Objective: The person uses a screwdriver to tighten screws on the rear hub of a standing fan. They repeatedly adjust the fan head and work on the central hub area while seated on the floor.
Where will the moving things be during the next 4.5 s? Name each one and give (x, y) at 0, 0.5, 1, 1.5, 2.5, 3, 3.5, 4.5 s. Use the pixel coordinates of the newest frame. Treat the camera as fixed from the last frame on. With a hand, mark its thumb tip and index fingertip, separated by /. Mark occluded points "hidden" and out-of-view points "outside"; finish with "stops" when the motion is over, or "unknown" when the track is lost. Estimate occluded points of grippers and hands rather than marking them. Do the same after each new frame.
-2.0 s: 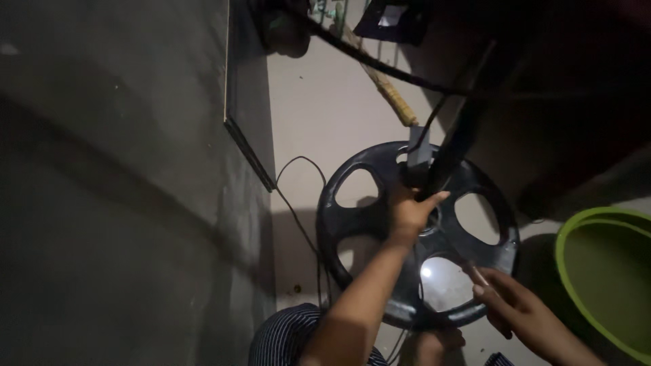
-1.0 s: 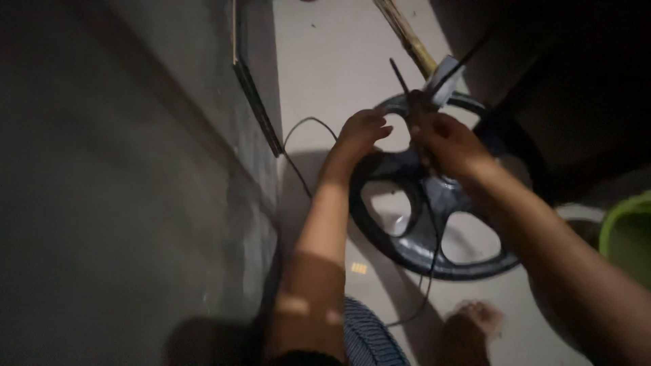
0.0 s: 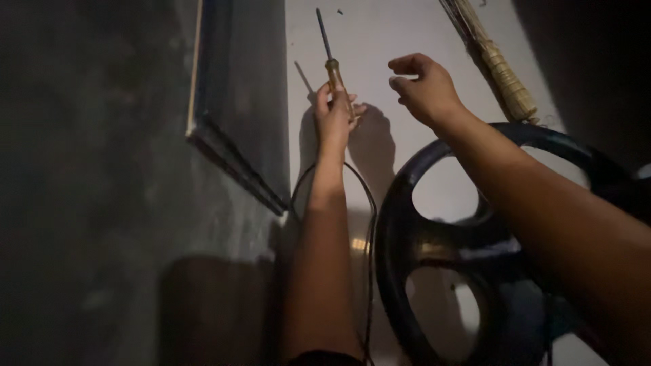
amber-handled screwdriver: (334, 71) (329, 105) (341, 187) (376, 154) (331, 96) (365, 51) (406, 73) (430, 178)
small metal screw: (340, 12) hidden hidden hidden hidden (416, 119) hidden hidden
left hand: (341, 86)/(339, 81) (347, 126)/(336, 114) (366, 200)/(348, 187) (406, 173)/(387, 159) (344, 116)/(338, 114) (374, 75)/(369, 69) (404, 74)/(418, 88) (431, 187)/(448, 175)
right hand: (397, 84)/(395, 68) (367, 94)/(366, 68) (322, 130)/(314, 100) (360, 89)/(357, 65) (412, 126)/(416, 119) (425, 120)/(430, 112) (447, 115)/(453, 102) (486, 210)/(479, 190)

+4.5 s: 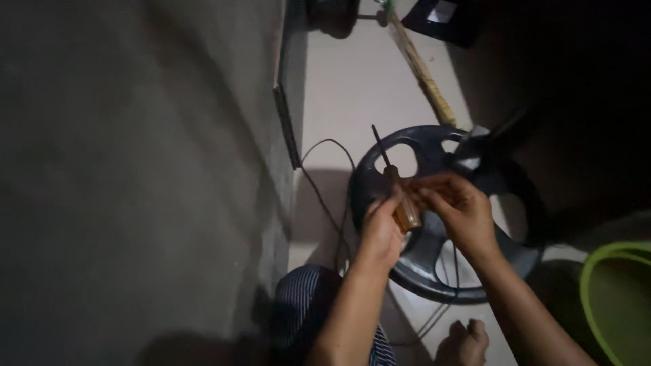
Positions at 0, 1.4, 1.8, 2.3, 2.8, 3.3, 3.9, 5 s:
amber-handled screwdriver: (395, 183) (550, 230) (585, 236) outside outside outside outside hidden
black standing fan: (483, 168) (483, 168) (483, 168) (483, 168) outside outside outside outside
left hand: (395, 187)/(406, 181) (510, 193)/(498, 195) outside outside unknown
right hand: (423, 193)/(420, 183) (622, 259)/(575, 245) outside/(614, 256) outside outside outside outside unknown

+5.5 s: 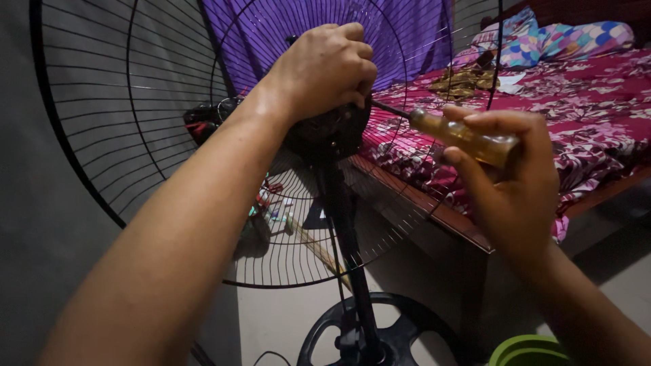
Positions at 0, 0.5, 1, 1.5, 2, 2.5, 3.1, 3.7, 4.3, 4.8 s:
amber-handled screwdriver: (442, 128) (440, 119) (432, 103) (435, 103) (431, 96) (433, 99) (434, 108) (437, 109) (437, 105) (437, 101)
black standing fan: (328, 168) (327, 166) (328, 171) (325, 180) stops
small metal screw: hidden hidden (349, 95) (359, 97) (358, 96) (358, 96) (362, 96) stops
left hand: (362, 107)/(360, 89) (363, 99)/(362, 82) (343, 89)/(356, 89) (360, 116)/(352, 107) (358, 117)/(350, 108) (358, 117)/(349, 107) (355, 117)/(349, 107) (357, 117)/(348, 106) (358, 118)/(351, 107) (350, 118)/(344, 107)
right hand: (452, 147)/(478, 119) (447, 135)/(477, 105) (445, 122)/(473, 85) (450, 121)/(475, 90) (454, 118)/(478, 75) (453, 116)/(472, 80) (445, 110)/(477, 94) (444, 126)/(469, 107) (439, 123)/(461, 93) (436, 120)/(465, 94)

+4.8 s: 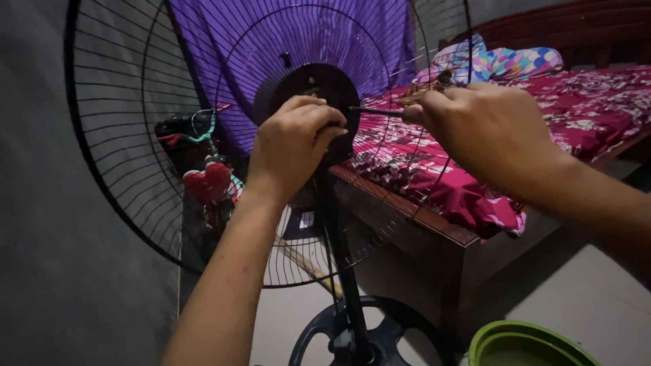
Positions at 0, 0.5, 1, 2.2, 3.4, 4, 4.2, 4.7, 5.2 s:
amber-handled screwdriver: (415, 114) (410, 119) (406, 124) (420, 119) (405, 125) (413, 118) (404, 117) (412, 117) (405, 119)
right hand: (415, 130)/(437, 108) (412, 130)/(432, 117) (411, 133)/(435, 120) (434, 140)/(443, 111) (433, 142)/(405, 115) (415, 140)/(425, 103) (430, 135)/(417, 111) (421, 131)/(426, 112) (403, 132)/(412, 115)

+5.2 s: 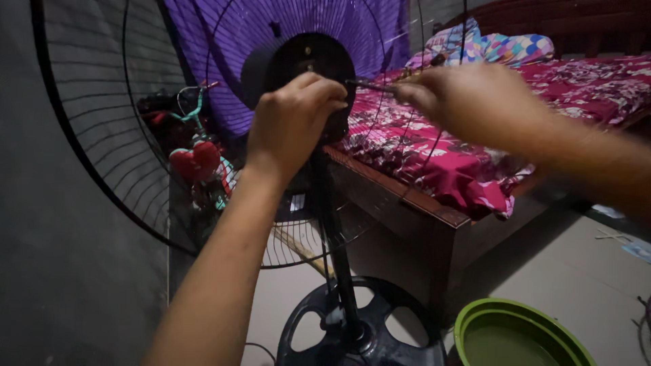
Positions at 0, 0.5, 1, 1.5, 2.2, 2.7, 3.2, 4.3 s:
right hand: (403, 104)/(413, 88) (434, 97)/(415, 72) (405, 85)/(419, 91) (423, 95)/(427, 77) (427, 95)/(410, 69) (406, 86)/(422, 78) (409, 103)/(423, 92) (404, 96)/(431, 81)

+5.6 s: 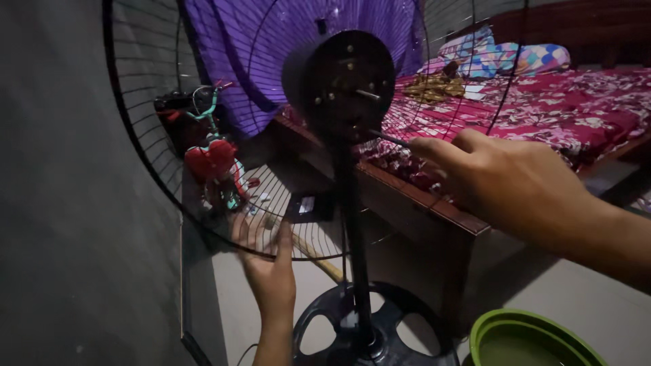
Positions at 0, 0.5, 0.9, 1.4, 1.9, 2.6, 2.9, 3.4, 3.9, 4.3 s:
amber-handled screwdriver: (420, 148) (410, 145) (408, 150) (408, 144) (408, 145) (397, 153) (404, 142) stops
left hand: (286, 226)/(243, 213) (300, 232)/(292, 213) (300, 233)/(293, 212) stops
right hand: (437, 183)/(409, 141) (429, 176)/(407, 140) (434, 182)/(407, 142) (427, 174)/(411, 139) (435, 179)/(411, 142) (444, 176)/(396, 147) (443, 182)/(404, 139) (447, 178)/(409, 142) stops

